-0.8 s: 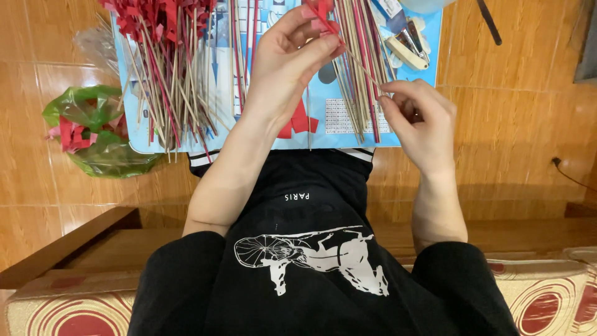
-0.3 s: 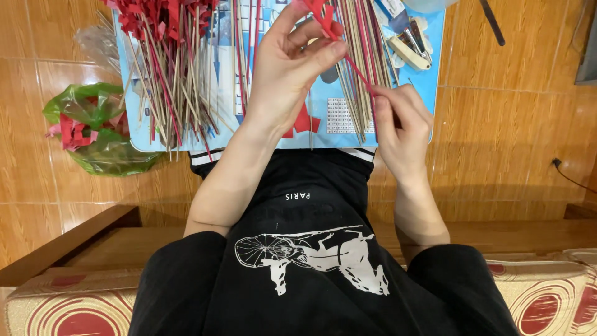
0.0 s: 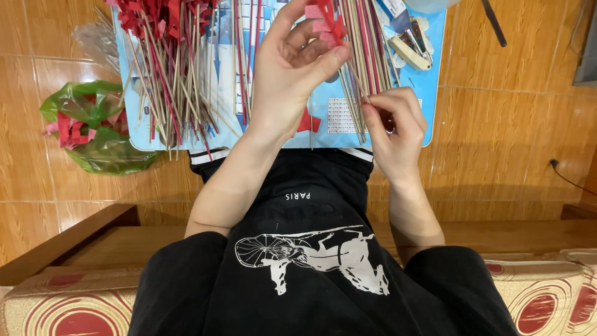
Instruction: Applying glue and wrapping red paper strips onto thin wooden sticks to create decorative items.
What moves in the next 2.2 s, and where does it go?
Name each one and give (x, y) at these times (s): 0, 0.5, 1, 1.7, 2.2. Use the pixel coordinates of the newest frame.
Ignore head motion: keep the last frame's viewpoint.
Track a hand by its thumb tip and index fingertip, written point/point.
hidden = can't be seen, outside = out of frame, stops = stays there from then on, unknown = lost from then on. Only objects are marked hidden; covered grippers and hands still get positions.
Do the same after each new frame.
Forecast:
thin stick wrapped with red fringed paper: (345, 49) (350, 59) (356, 67) (356, 70) (329, 61)
left hand: (340, 55)/(314, 4) (342, 51)/(351, 45) (352, 71)/(354, 64) (349, 79)/(351, 69) (321, 81)/(319, 70)
right hand: (365, 105)/(370, 99) (355, 105)/(365, 104) (339, 126)/(333, 121) (323, 136)/(332, 131) (307, 120)/(326, 118)

